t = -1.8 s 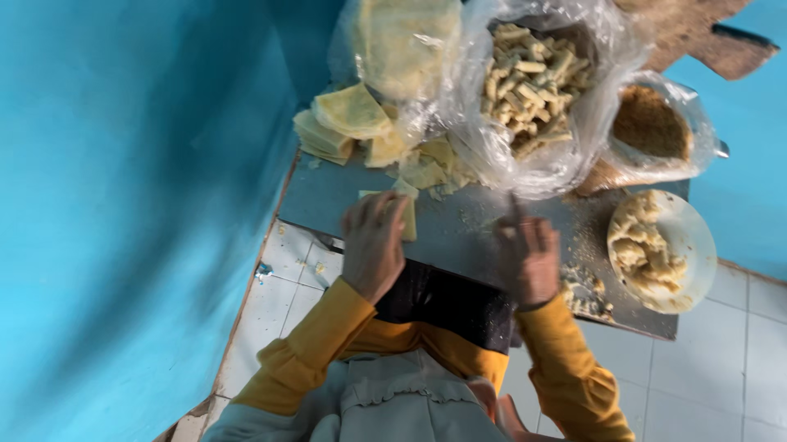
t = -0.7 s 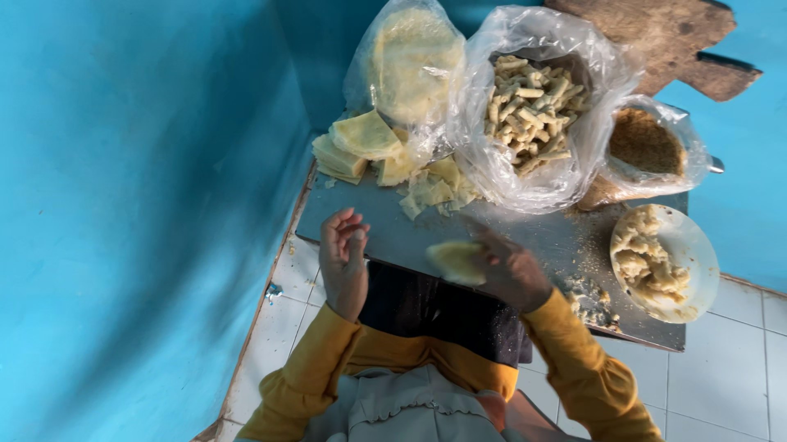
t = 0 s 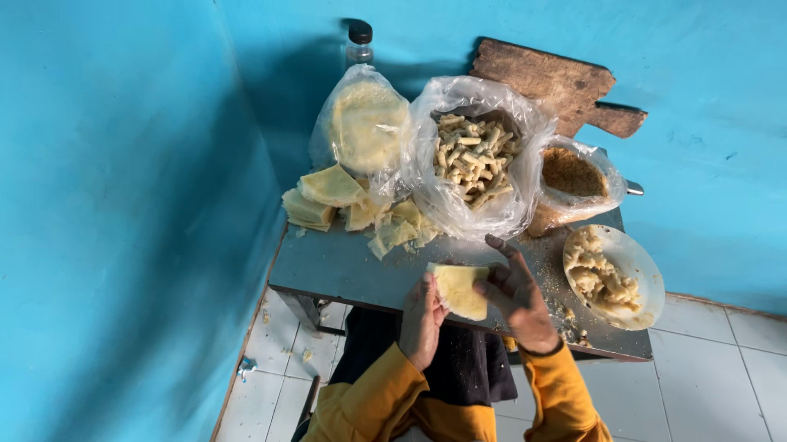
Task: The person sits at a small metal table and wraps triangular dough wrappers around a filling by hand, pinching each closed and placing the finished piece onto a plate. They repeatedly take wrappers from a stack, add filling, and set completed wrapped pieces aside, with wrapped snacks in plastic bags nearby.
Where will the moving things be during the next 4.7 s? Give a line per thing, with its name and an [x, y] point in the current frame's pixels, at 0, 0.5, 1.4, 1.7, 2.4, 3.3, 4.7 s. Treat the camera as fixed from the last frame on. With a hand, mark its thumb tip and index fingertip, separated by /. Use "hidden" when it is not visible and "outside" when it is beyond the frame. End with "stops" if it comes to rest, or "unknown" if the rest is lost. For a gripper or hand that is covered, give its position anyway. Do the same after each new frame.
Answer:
small stack of triangular wrappers: [461, 289] [473, 324] [396, 288] stops
left hand: [435, 277]/[450, 278] [460, 326]/[475, 319] [448, 331]/[450, 309] [454, 345]/[450, 332] [454, 343]/[458, 327] stops
right hand: [486, 289]/[496, 241] [491, 342]/[511, 306] [484, 338]/[482, 317] [603, 371]/[587, 344] [586, 355]/[565, 336] [467, 330]/[466, 302] [547, 198]/[547, 183]

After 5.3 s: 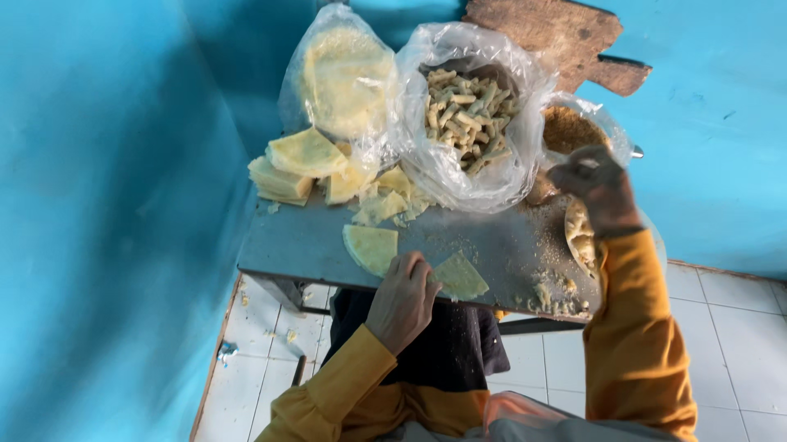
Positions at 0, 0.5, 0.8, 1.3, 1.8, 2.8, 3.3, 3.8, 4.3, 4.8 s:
triangular dough wrapper: [459, 276] [455, 278] [459, 281] [462, 281] [461, 281] [462, 270] [460, 276] [463, 271] [463, 268] [462, 248]
left hand: [439, 287]/[429, 275] [436, 286]/[428, 277] [441, 285]/[435, 280] [447, 305]/[455, 287] [456, 301]/[453, 288] [448, 279]/[453, 268] [457, 272]/[451, 270] [445, 273]/[448, 266] [448, 281]/[449, 267] [446, 247]/[429, 207]
right hand: [553, 170]/[565, 155] [482, 302]/[468, 287] [488, 293]/[490, 284] [482, 287]/[477, 271] [471, 306]/[462, 292] [471, 275]/[471, 247] [468, 275]/[477, 229] [475, 268]/[479, 238] [473, 272]/[479, 241] [479, 264]/[478, 222]

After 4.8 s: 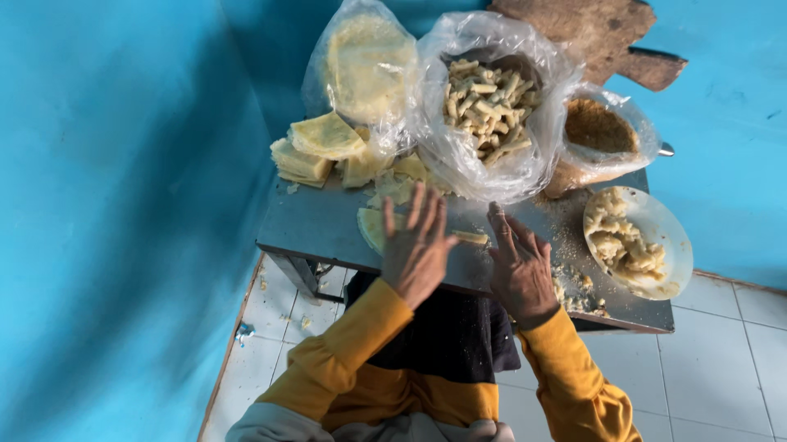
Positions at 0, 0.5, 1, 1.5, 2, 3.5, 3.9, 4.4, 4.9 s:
small stack of triangular wrappers: [374, 227] [390, 233] [387, 218] [388, 225] [392, 223] [392, 235] stops
triangular dough wrapper: hidden hidden hidden hidden hidden [478, 266] [475, 269] [490, 247] [481, 267]
left hand: [455, 234]/[439, 194] [389, 227]/[382, 202] [389, 227]/[367, 192] [394, 243]/[386, 198] [393, 229]/[386, 201] [479, 275]/[475, 245] [490, 276]/[483, 249] [477, 244]/[480, 244] [461, 282]/[464, 276]
right hand: [487, 254]/[488, 211] [519, 175]/[522, 137] [398, 241]/[408, 203] [392, 246]/[406, 208] [397, 244]/[407, 204] [492, 262]/[504, 214] [492, 267]/[502, 212] [510, 244]/[506, 218] [608, 329]/[568, 296]

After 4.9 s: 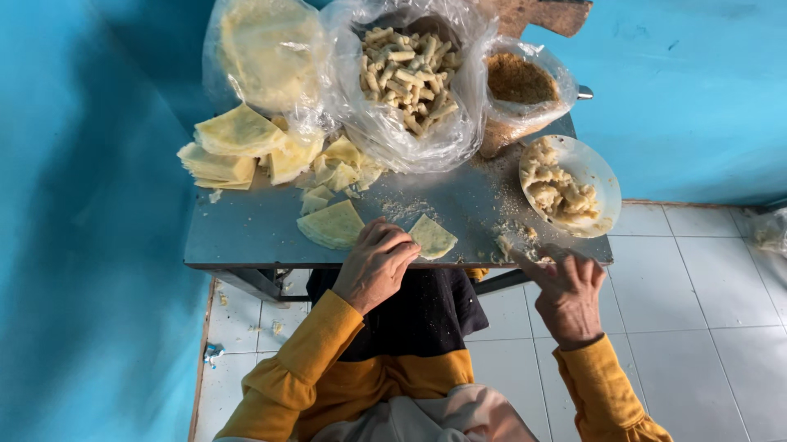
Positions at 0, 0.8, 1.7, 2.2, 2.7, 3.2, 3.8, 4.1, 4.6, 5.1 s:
right hand: [557, 272]/[517, 249] [439, 251]/[427, 222] [440, 260]/[419, 227] [523, 99]/[512, 69] [536, 87]/[526, 33] [528, 106]/[535, 42] [512, 94]/[512, 21] [516, 86]/[530, 25] [429, 229]/[429, 179] [465, 248]/[450, 232]

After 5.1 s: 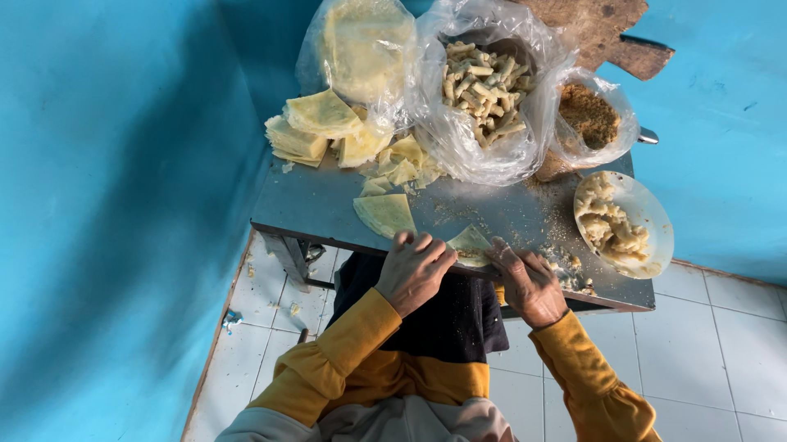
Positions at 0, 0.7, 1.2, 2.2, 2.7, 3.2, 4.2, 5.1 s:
triangular dough wrapper: [470, 248] [473, 246] [472, 240] [475, 237] [474, 234] [466, 224] hidden hidden
left hand: [444, 260]/[449, 256] [457, 271]/[467, 253] [465, 258]/[465, 251] [460, 257]/[462, 242] [458, 261]/[456, 240] [418, 212]/[413, 180] [377, 205]/[371, 175] [375, 215]/[378, 187]
right hand: [505, 265]/[496, 247] [498, 259]/[507, 230] [478, 259]/[487, 215] [485, 251]/[486, 223] [487, 249]/[482, 224] [477, 229]/[477, 191] [407, 215]/[410, 182] [502, 227]/[500, 197]

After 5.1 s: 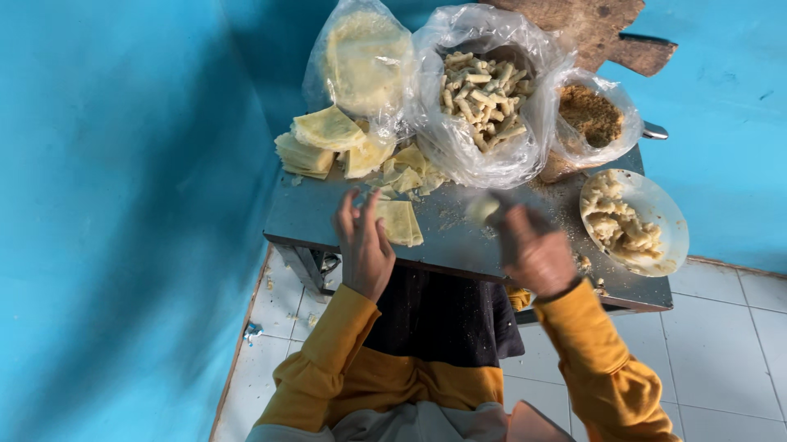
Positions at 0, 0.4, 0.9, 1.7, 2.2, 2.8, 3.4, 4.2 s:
triangular dough wrapper: [486, 211] [471, 246] [472, 247] [469, 245] [472, 243] [473, 243] [464, 249] [472, 241]
left hand: [380, 223]/[382, 195] [455, 274]/[454, 261] [449, 273]/[460, 256] [452, 273]/[459, 258] [450, 271]/[459, 256] [450, 270]/[459, 255] [450, 251]/[441, 246] [458, 253]/[455, 248]
right hand: [506, 229]/[502, 200] [589, 267]/[576, 240] [599, 286]/[580, 275] [499, 238]/[478, 223] [577, 205]/[539, 194] [581, 107]/[576, 84] [464, 244]/[466, 228] [492, 251]/[485, 226]

